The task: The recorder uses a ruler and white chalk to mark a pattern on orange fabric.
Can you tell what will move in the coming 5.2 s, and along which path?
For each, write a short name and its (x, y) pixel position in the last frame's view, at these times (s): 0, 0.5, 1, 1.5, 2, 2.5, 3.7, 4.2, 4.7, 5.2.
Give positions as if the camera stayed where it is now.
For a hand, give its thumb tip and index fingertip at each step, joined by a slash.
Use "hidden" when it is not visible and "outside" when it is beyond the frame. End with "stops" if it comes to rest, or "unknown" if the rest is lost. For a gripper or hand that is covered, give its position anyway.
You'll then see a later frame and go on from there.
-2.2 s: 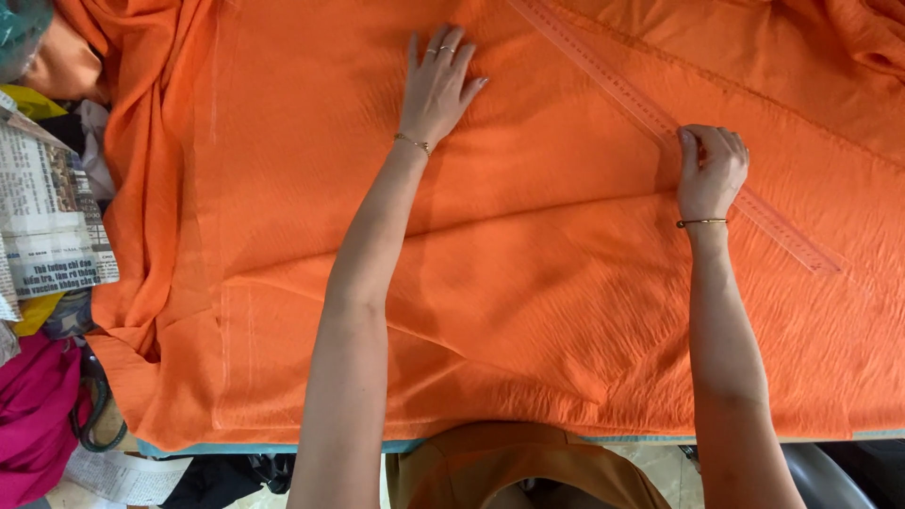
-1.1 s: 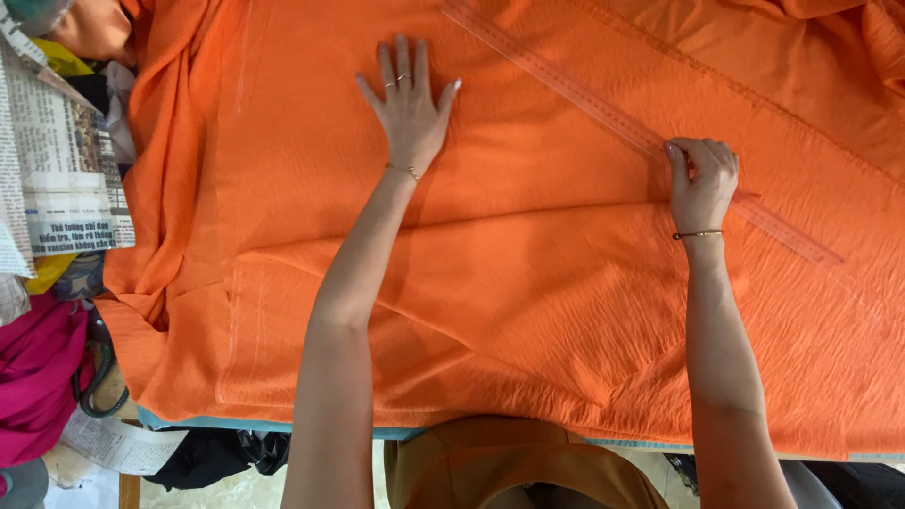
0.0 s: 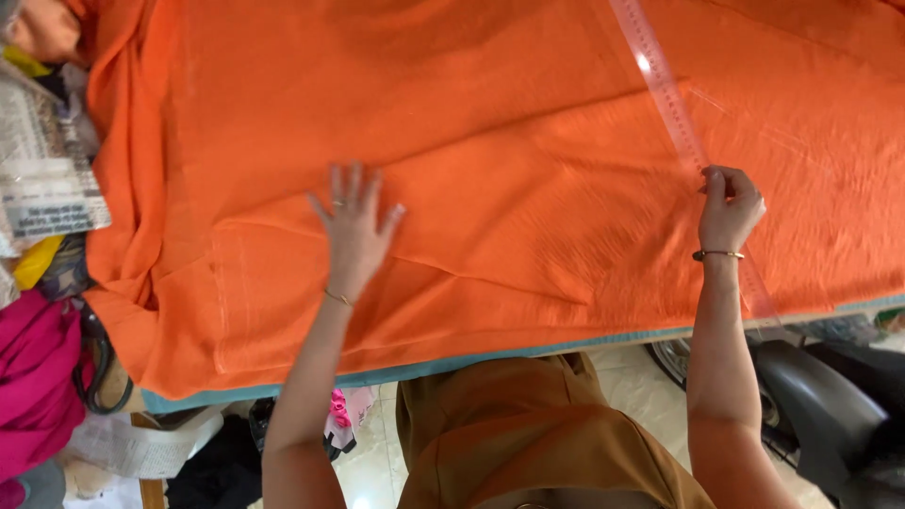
clear plastic ruler: (684, 137) (819, 211) (863, 207) (832, 296) stops
chalk-marked orange fabric piece: (509, 240) (509, 240) (509, 240) (506, 267) (490, 246) (460, 245) (452, 205) (462, 211) (471, 218) (474, 220)
left hand: (403, 208)/(377, 174) (538, 327)/(551, 281) (508, 324)/(513, 309) (483, 273)/(484, 266) (387, 267)/(359, 215) (244, 236)/(242, 224) (217, 196)/(207, 191) (253, 210)/(245, 188) (225, 191)/(223, 180) (227, 190)/(223, 176)
right hand: (718, 170)/(710, 172) (817, 219)/(807, 217) (868, 225)/(865, 223) (590, 272)/(605, 223) (519, 233)/(504, 213) (529, 199)/(513, 181) unknown

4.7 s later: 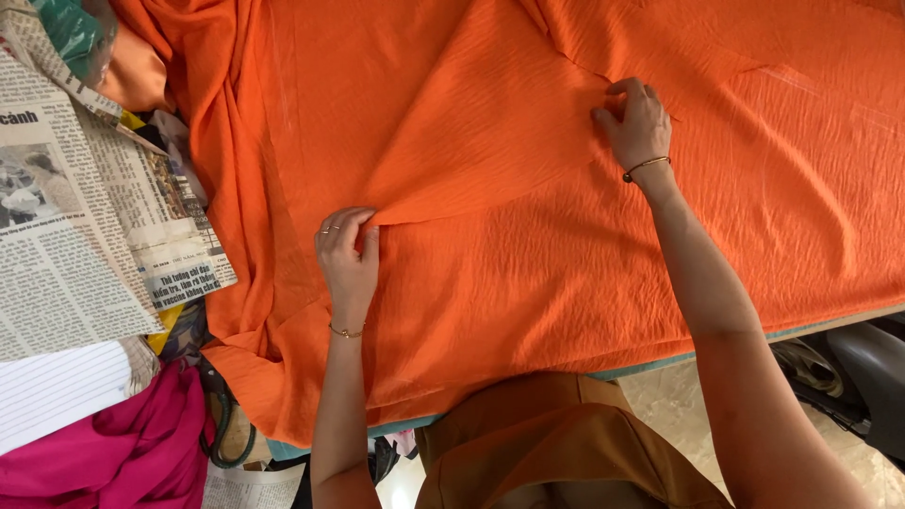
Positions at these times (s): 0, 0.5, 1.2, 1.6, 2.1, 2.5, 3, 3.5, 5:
chalk-marked orange fabric piece: (580, 219) (580, 220) (592, 215) (586, 210) (544, 190) (534, 189) (506, 182) stops
left hand: (377, 224)/(374, 213) (376, 222)/(374, 209) (428, 209)/(428, 193) (392, 185)/(391, 176) (279, 119)/(288, 138) (290, 141)/(263, 127) (337, 270)/(300, 252) (394, 339)/(349, 317) (662, 242)/(661, 232)
right hand: (597, 113)/(616, 93) (623, 108)/(653, 84) (637, 114)/(662, 109) (604, 32)/(613, 43) unknown

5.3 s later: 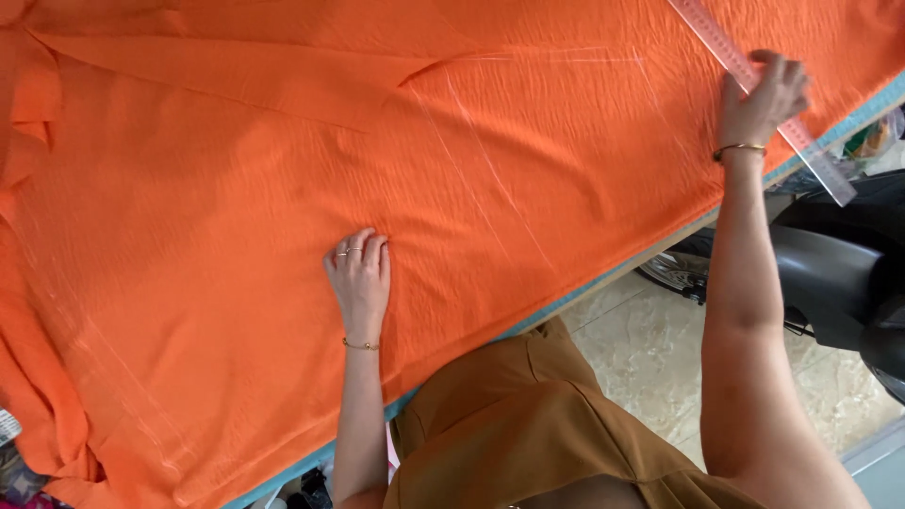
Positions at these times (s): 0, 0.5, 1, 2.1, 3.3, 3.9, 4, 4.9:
clear plastic ruler: (741, 68) (703, 98) stops
chalk-marked orange fabric piece: (297, 212) (302, 235) (319, 249) (341, 242) (342, 223) (318, 224) (315, 225) (327, 219)
left hand: (384, 245)/(380, 240) (381, 245)/(378, 241) (378, 252)/(375, 248) (176, 437)/(142, 454) (151, 478)/(140, 488) (163, 471)/(159, 475) (153, 476)/(151, 481) (166, 470)/(144, 471)
right hand: (731, 88)/(753, 61) (631, 87)/(655, 77) (654, 66)/(670, 71) (671, 120)/(681, 105) (407, 210)/(395, 184) (264, 324)/(239, 307) (256, 323)/(233, 306) (281, 365)/(258, 352)

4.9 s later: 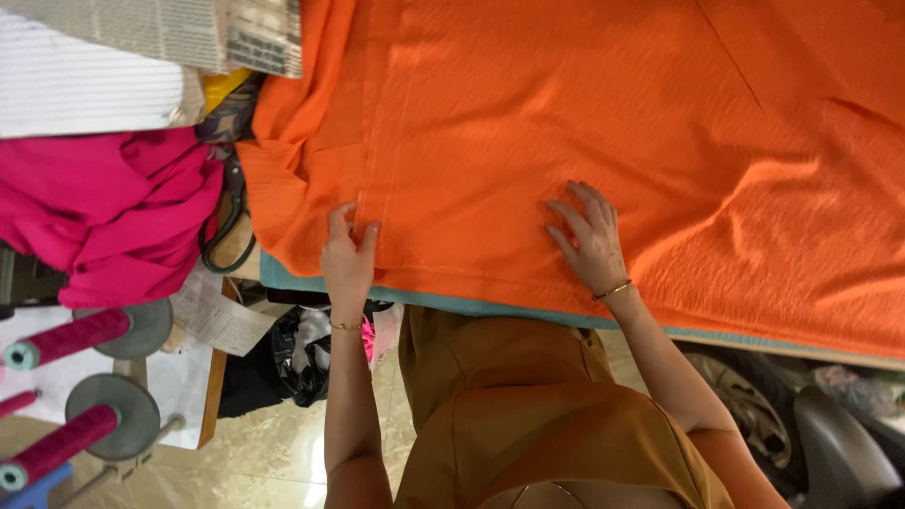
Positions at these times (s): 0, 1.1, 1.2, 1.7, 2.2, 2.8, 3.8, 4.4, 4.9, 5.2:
chalk-marked orange fabric piece: (601, 141) (606, 120) (600, 110) (642, 145) (639, 164) (609, 164) (619, 171) (611, 155) (630, 142) (645, 135)
left hand: (375, 224)/(353, 207) (390, 214)/(367, 205) (386, 210)/(360, 202) (376, 217)/(359, 219) (383, 231)/(379, 228) (361, 238)/(359, 241) (346, 246)/(342, 242) (338, 248)/(322, 246) (371, 190)/(351, 181) (379, 174)/(360, 164)
right hand: (551, 226)/(553, 200) outside outside outside outside outside outside outside (861, 244)/(891, 229) (770, 166)/(794, 146)

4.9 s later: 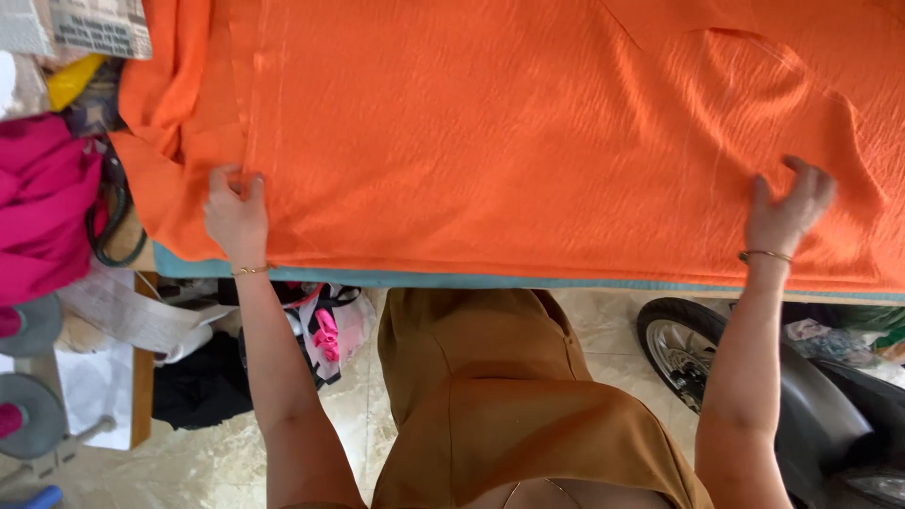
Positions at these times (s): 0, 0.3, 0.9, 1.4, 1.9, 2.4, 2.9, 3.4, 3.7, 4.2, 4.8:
chalk-marked orange fabric piece: (523, 106) (533, 98) (522, 85) (528, 91) (538, 84) (535, 36) (535, 22) (539, 15) (540, 19) (542, 26) (534, 23)
left hand: (257, 178)/(235, 170) (258, 161)/(236, 151) (387, 93)/(380, 73) outside outside outside outside outside outside outside outside
right hand: (764, 190)/(788, 172) (656, 118)/(674, 94) (680, 26)/(675, 17) outside outside outside outside outside outside outside outside

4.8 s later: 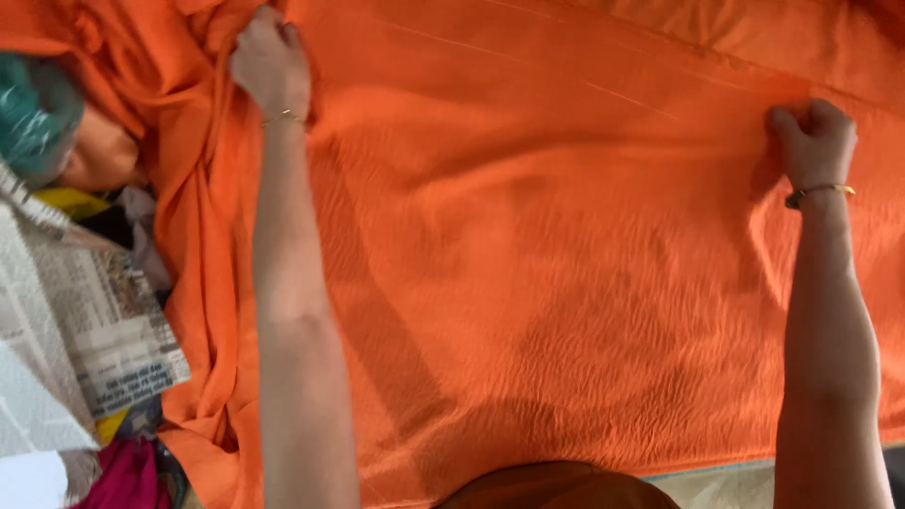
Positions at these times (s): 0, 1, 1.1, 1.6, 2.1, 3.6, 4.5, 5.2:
chalk-marked orange fabric piece: (537, 247) (547, 255) (549, 257) (551, 251) (562, 259) (536, 265) (546, 306) (534, 303)
left hand: (286, 20)/(276, 20) (550, 144)/(550, 137) (550, 143)/(549, 140) (553, 151)/(551, 147) (575, 146)/(573, 142) (304, 83)/(303, 94) (370, 198)/(357, 186) (342, 161)/(338, 152)
right hand: (783, 125)/(784, 130) (792, 137)/(823, 112) (792, 136)/(822, 114) (795, 140)/(824, 120) (801, 141)/(824, 119) (757, 177)/(771, 158) (512, 100)/(508, 82) (416, 49)/(425, 63)

